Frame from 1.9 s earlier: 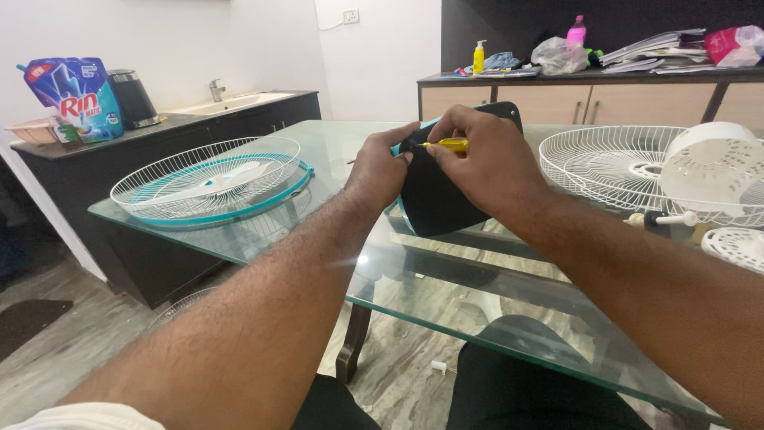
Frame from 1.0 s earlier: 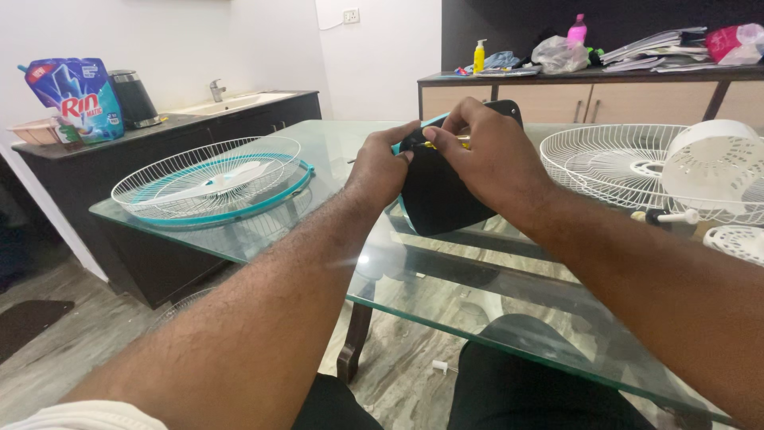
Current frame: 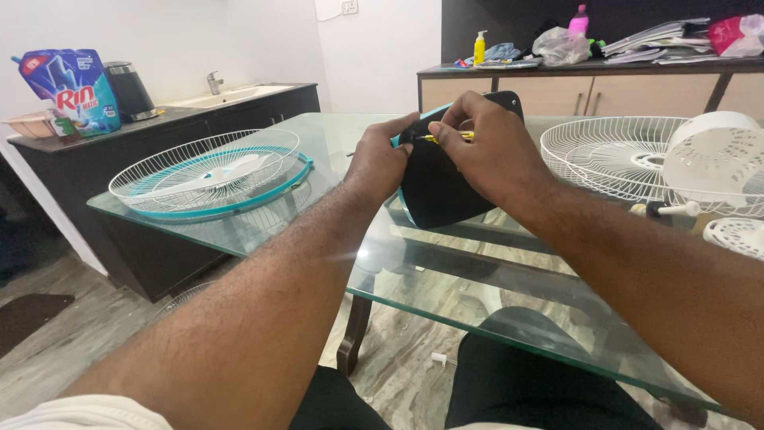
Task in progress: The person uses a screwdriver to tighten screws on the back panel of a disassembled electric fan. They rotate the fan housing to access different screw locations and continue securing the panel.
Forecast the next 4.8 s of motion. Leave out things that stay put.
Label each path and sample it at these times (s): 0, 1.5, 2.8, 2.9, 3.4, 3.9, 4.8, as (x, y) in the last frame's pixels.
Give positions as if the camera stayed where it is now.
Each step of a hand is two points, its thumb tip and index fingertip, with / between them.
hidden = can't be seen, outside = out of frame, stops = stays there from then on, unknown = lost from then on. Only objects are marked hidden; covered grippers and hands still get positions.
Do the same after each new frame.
yellow-handled screwdriver: (456, 136) (452, 132) (454, 133) (453, 135) (451, 141) (459, 122) (428, 121)
right hand: (435, 132)/(450, 129) (433, 141)/(442, 132) (437, 138)/(449, 125) (441, 144)/(450, 126) (436, 144)/(445, 138) (464, 121)/(457, 122) (407, 134)/(422, 147)

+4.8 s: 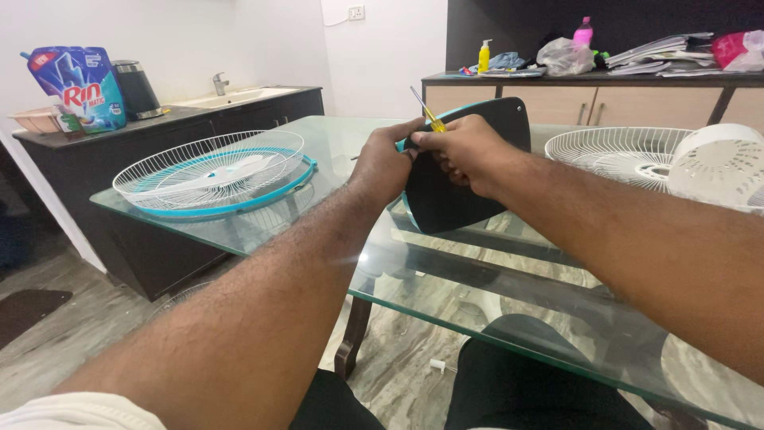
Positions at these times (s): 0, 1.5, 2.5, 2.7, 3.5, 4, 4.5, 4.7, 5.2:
teal fan housing with black base panel: (463, 165) (466, 161) (466, 161) (466, 161) (466, 161) (466, 164) (463, 164) (452, 168) (436, 166)
yellow-handled screwdriver: (436, 124) (463, 197) (536, 175) (570, 192) (546, 173) (517, 183) (534, 177) (529, 179) (509, 191)
left hand: (416, 148)/(425, 122) (434, 252)/(410, 231) (424, 249)/(406, 213) (424, 251)/(405, 216) (416, 240)/(412, 205) (424, 184)/(397, 137) (415, 182)/(397, 163) (400, 180)/(382, 157) (384, 208)/(355, 163)
right hand: (414, 137)/(428, 150) (450, 213)/(453, 216) (532, 193)/(532, 194) (565, 210)/(568, 210) (538, 188)/(547, 191) (509, 176)/(498, 190) (527, 163)/(510, 176) (524, 165)/(508, 180) (505, 185)/(490, 195)

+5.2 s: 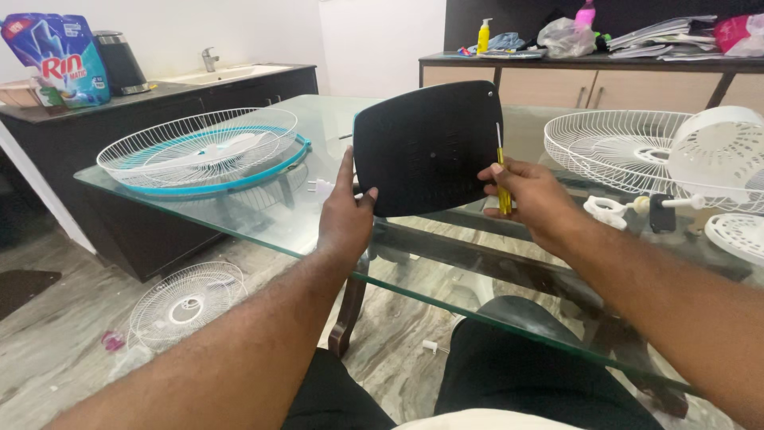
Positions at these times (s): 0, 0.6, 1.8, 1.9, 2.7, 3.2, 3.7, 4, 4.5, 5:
teal fan housing with black base panel: (429, 148) (427, 150) (428, 150) (428, 151) (427, 150) (427, 150) (428, 150) (424, 149) (396, 156) (398, 156)
yellow-handled screwdriver: (503, 174) (502, 186) (501, 190) (502, 191) (501, 189) (508, 184) (492, 188) (495, 188) (493, 191) (483, 232)
left hand: (375, 191)/(345, 144) (376, 198)/(346, 150) (376, 199)/(347, 151) (376, 199)/(347, 151) (375, 197)/(345, 150) (377, 194)/(344, 151) (381, 135)/(360, 79) (374, 138)/(368, 100) (347, 130)/(342, 102) (387, 133)/(405, 88)
right hand: (498, 167)/(483, 178) (497, 178)/(484, 189) (495, 180)/(482, 191) (495, 181)/(482, 192) (494, 181)/(481, 192) (500, 177)/(489, 186) (485, 183)/(473, 195) (484, 187)/(477, 195) (489, 179)/(477, 191) (474, 219)/(473, 234)

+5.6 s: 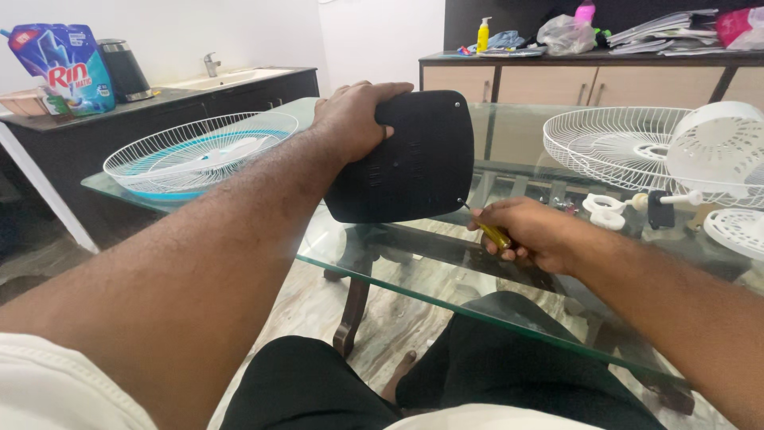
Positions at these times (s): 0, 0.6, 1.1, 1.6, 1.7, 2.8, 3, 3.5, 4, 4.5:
yellow-handled screwdriver: (487, 227) (490, 225) (498, 217) (491, 208) (491, 207) (492, 208) (492, 208) (492, 207) (502, 205) (504, 208)
right hand: (478, 211)/(474, 230) (482, 209)/(477, 227) (491, 204)/(483, 227) (490, 202)/(489, 219) (489, 205)/(493, 217) (490, 210)/(491, 225) (490, 211)/(491, 223) (489, 209)/(490, 218) (503, 199)/(496, 201) (509, 204)/(504, 206)

